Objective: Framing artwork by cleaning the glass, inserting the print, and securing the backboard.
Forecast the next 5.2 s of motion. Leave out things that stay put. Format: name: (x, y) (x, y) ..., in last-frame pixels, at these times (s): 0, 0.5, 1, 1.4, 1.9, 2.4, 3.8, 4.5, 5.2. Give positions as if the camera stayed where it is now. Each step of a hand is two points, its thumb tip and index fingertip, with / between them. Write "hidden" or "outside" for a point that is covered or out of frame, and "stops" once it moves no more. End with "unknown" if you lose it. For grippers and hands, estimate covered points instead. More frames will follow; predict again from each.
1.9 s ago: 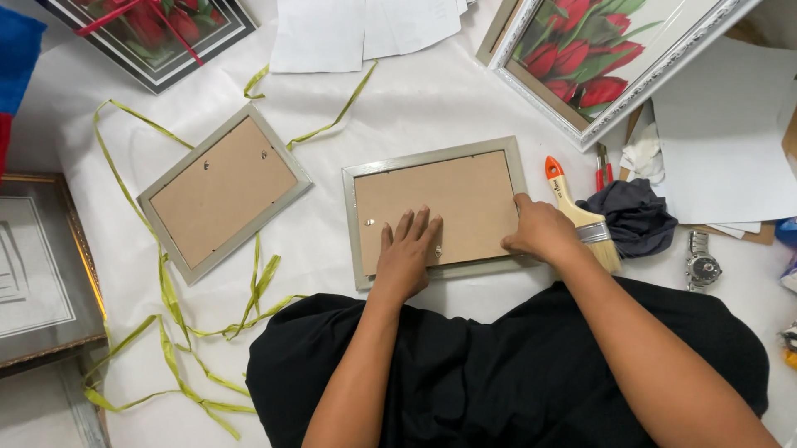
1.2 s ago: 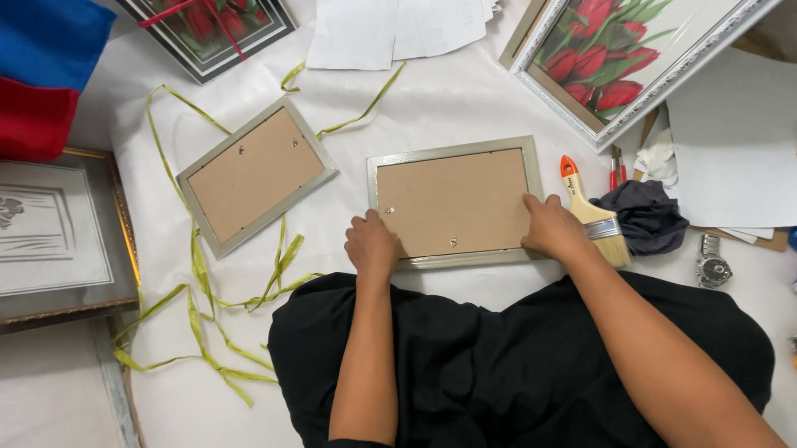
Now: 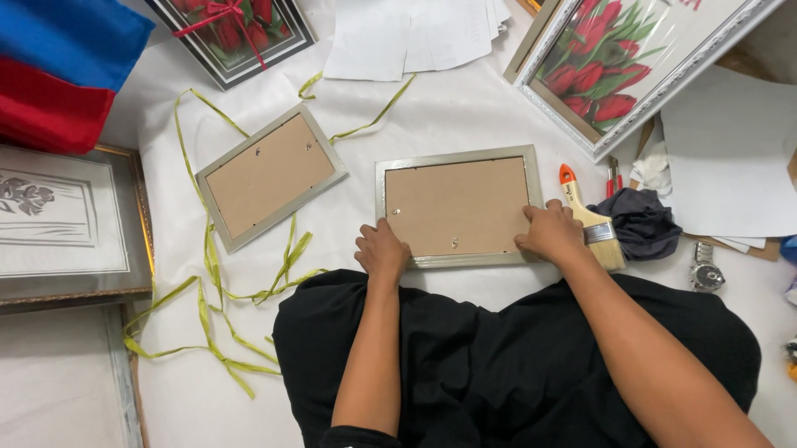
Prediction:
paintbrush with orange-tipped handle: (590, 220) (571, 223) (523, 196) (404, 236) (509, 200) (409, 198) (531, 193) (539, 196) (615, 240)
left hand: (403, 246)/(382, 225) (403, 242)/(382, 221) (503, 273)/(514, 238) (512, 298)/(514, 247) (506, 281)/(498, 235) (499, 276)/(485, 234) (481, 262)/(483, 242) (476, 256)/(477, 229) (407, 263)/(391, 237)
right hand: (515, 237)/(527, 213) (573, 212)/(586, 204) (538, 183)/(545, 170) (418, 229)/(427, 213) (519, 191)/(532, 174) (422, 189)/(433, 174) (511, 190)/(505, 164) (513, 195)/(510, 162) (575, 218)/(586, 186)

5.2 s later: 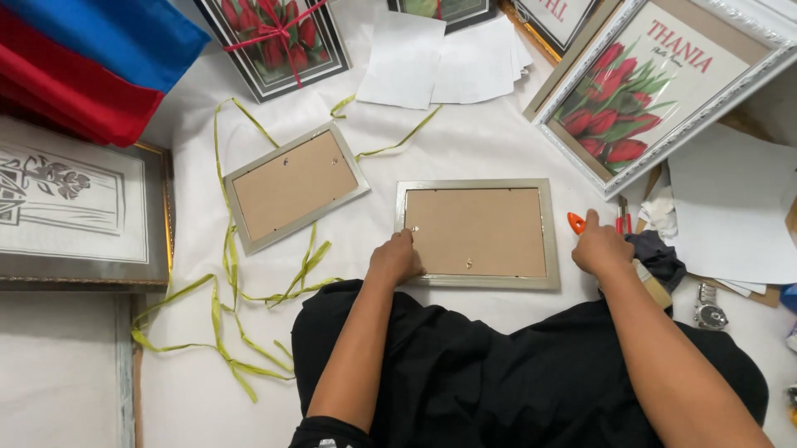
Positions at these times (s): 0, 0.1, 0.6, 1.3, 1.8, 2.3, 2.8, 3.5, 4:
white picture frame with tulip print and brown backboard: (476, 233) (477, 231) (477, 231) (479, 232) (476, 232) (476, 234) (474, 236) (491, 210) (520, 214)
left hand: (422, 271)/(408, 246) (422, 273)/(408, 251) (427, 276)/(412, 254) (426, 272)/(410, 252) (419, 249)/(394, 242) (415, 227)/(391, 236) (417, 227)/(395, 236) (416, 229)/(398, 218) (363, 228)/(413, 203)
right hand: (582, 243)/(592, 215) (587, 237)/(605, 201) (538, 250)/(558, 235) (537, 252)/(561, 239) (529, 253)/(561, 244) (542, 238)/(561, 244) (532, 248)/(556, 251) (570, 212)/(583, 209) (634, 173)/(599, 193)

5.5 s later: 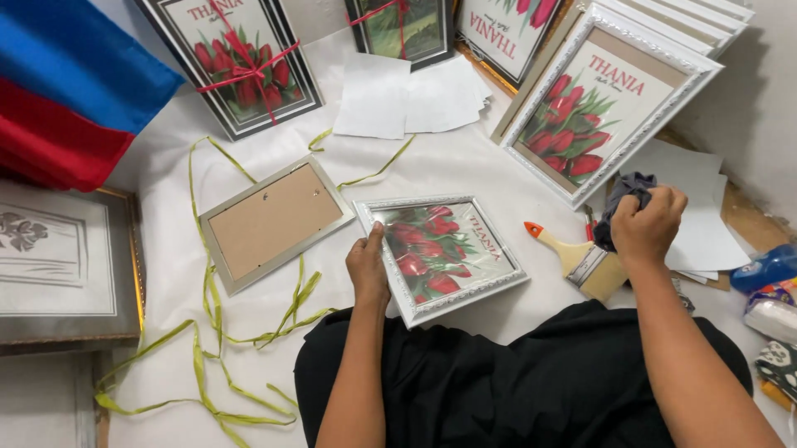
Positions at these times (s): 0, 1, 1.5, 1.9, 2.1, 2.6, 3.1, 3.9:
white picture frame with tulip print and brown backboard: (438, 256) (425, 253) (430, 254) (425, 252) (431, 251) (440, 255) (436, 255) (512, 258)
dark gray cloth: (625, 204) (504, 237) (418, 200) (495, 233) (445, 263) (440, 204) (537, 315) hidden
left hand: (376, 226)/(384, 242) (379, 220)/(382, 233) (374, 223)/(381, 235) (371, 219)/(380, 231) (373, 218)/(385, 232) (398, 233)/(387, 233) (393, 233)/(382, 230) (392, 234)/(406, 233)
right hand: (639, 200)/(645, 196) (495, 261)/(508, 256) (428, 212)/(422, 193) (486, 262)/(490, 257) (448, 295)/(448, 274) (439, 216)/(443, 201) (551, 306)/(559, 306) (610, 244)/(618, 208)

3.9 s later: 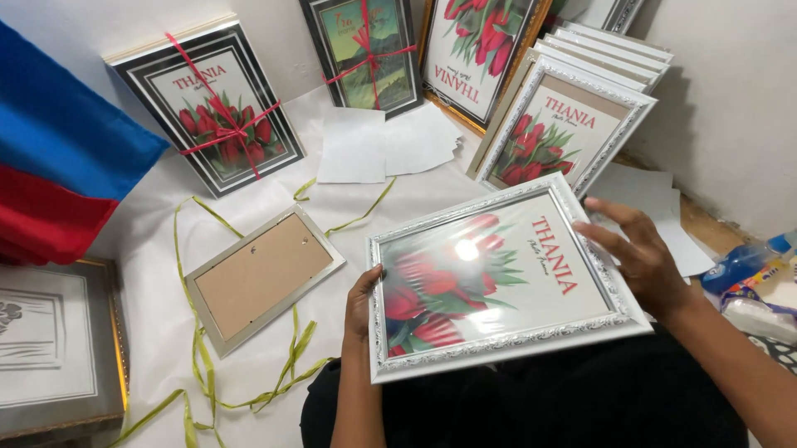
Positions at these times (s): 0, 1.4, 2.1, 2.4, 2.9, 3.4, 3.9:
white picture frame with tulip print and brown backboard: (492, 281) (544, 176) (543, 158) (540, 146) stops
left hand: (379, 271)/(392, 268) (427, 271)/(409, 276) (426, 282)/(411, 280) (429, 285)/(413, 281) (432, 296)/(412, 278) (429, 290)/(408, 273) (443, 326)/(433, 301)
right hand: (577, 259)/(577, 226) (541, 138)/(550, 120) (544, 115)/(557, 89) (540, 106)/(557, 87) (533, 113)/(555, 93) (492, 261)/(494, 233) (507, 315)/(502, 306)

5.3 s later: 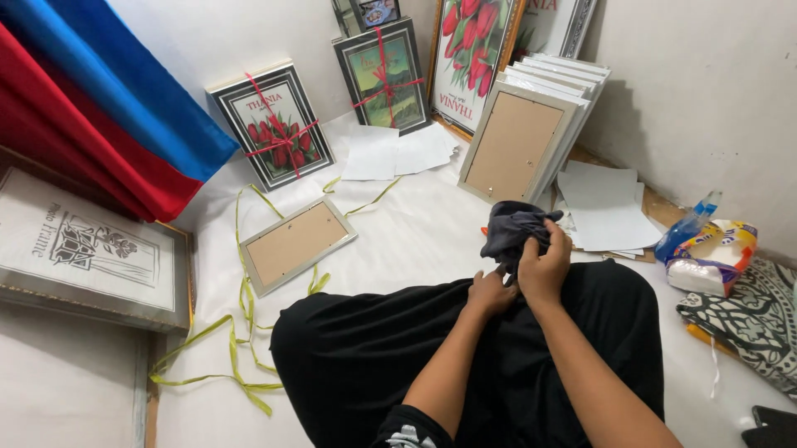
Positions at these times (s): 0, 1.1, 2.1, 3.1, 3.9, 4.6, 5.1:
silver-backed picture frame with brown backboard: (296, 244) (296, 244) (281, 240) (284, 224) (397, 225) (413, 231) (419, 238)
dark gray cloth: (516, 233) (430, 259) (407, 253) (418, 251) (474, 260) (460, 239) (487, 230)
left hand: (517, 285)/(505, 270) (457, 296)/(451, 286) (307, 249)/(313, 254) (297, 227)/(299, 227) (409, 242)/(406, 243) (435, 250)/(450, 259) (448, 259)/(457, 276)
right hand: (533, 240)/(545, 219) (442, 236)/(452, 222) (415, 254)/(414, 259) (424, 252)/(424, 260) (480, 244)/(500, 234) (445, 233)/(454, 241) (482, 221)/(485, 223)

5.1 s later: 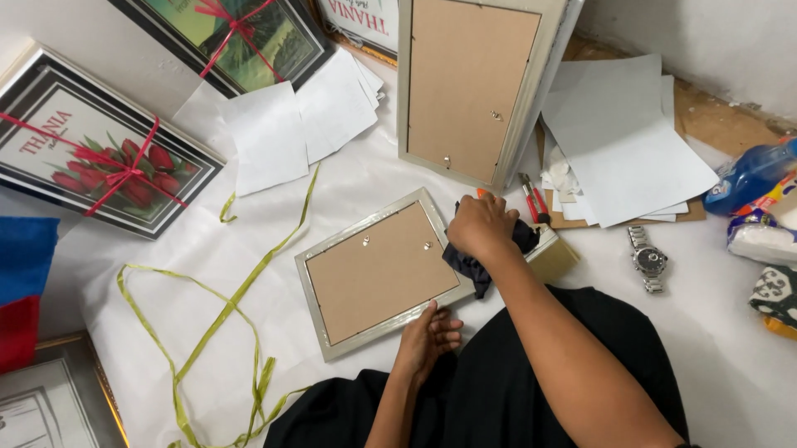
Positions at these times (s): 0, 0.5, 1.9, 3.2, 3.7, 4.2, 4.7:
silver-backed picture frame with brown backboard: (379, 274) (378, 268) (376, 274) (368, 270) (365, 282) (374, 279) (372, 280)
paintbrush with orange-tipped handle: (538, 243) (531, 231) (441, 244) (356, 313) (367, 303) (412, 248) (279, 309)
dark gray cloth: (478, 259) (442, 242) stops
left hand: (430, 302)/(451, 313) (373, 325)/(368, 314) (318, 335)/(311, 335) (302, 319)/(292, 320) (297, 316)/(277, 321) (303, 306)/(292, 313) (286, 311)/(292, 312)
right hand: (464, 225)/(470, 218) (478, 224)/(483, 207) (429, 255)/(406, 243) (349, 314)/(352, 304) (351, 318)/(365, 311) (402, 244)/(416, 251) (267, 309)/(286, 310)

